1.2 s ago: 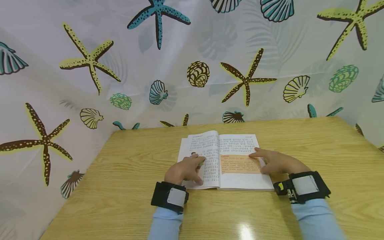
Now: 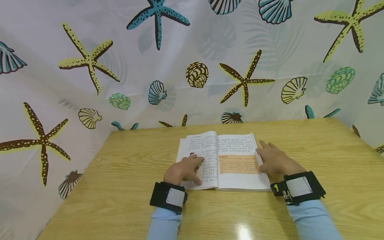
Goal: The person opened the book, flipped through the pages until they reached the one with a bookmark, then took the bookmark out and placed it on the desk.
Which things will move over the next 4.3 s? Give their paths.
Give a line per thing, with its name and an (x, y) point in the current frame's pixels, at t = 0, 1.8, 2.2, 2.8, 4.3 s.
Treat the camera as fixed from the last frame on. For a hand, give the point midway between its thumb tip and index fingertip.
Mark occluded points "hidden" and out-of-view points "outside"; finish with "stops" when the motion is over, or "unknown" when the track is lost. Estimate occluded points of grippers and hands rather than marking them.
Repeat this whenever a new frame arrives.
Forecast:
left hand: (204, 169) (200, 144) (206, 162) (205, 166) unknown
right hand: (255, 158) (214, 173) (215, 174) (224, 168) (256, 159)

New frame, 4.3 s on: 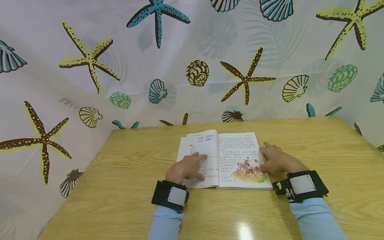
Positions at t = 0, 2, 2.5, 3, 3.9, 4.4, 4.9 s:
right hand: (257, 158) (213, 155) (215, 167) (215, 168) (245, 159) unknown

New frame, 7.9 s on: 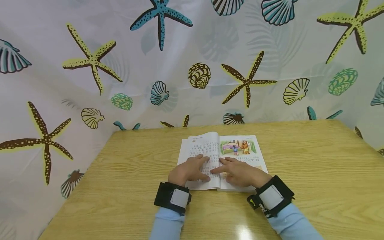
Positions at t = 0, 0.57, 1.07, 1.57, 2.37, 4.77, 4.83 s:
right hand: (218, 173) (230, 166) (254, 163) (258, 159) (256, 158) (216, 172) (216, 172)

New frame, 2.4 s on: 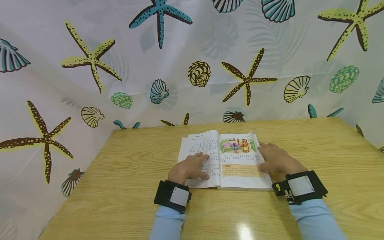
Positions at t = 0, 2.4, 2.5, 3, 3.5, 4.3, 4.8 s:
left hand: (209, 164) (201, 140) (202, 136) (210, 167) stops
right hand: (256, 156) (216, 170) (216, 170) (218, 169) (250, 161) (253, 159) (256, 158)

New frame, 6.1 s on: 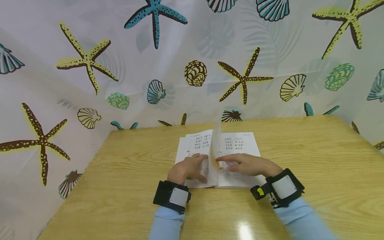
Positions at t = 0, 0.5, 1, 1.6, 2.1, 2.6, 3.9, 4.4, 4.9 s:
right hand: (222, 161) (215, 173) (215, 173) (226, 165) (251, 157) (255, 157) (214, 168) stops

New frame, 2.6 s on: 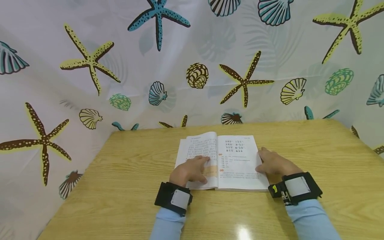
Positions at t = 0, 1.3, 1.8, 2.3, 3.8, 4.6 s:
right hand: (255, 159) (215, 170) (215, 171) (215, 171) (256, 159) (254, 154)

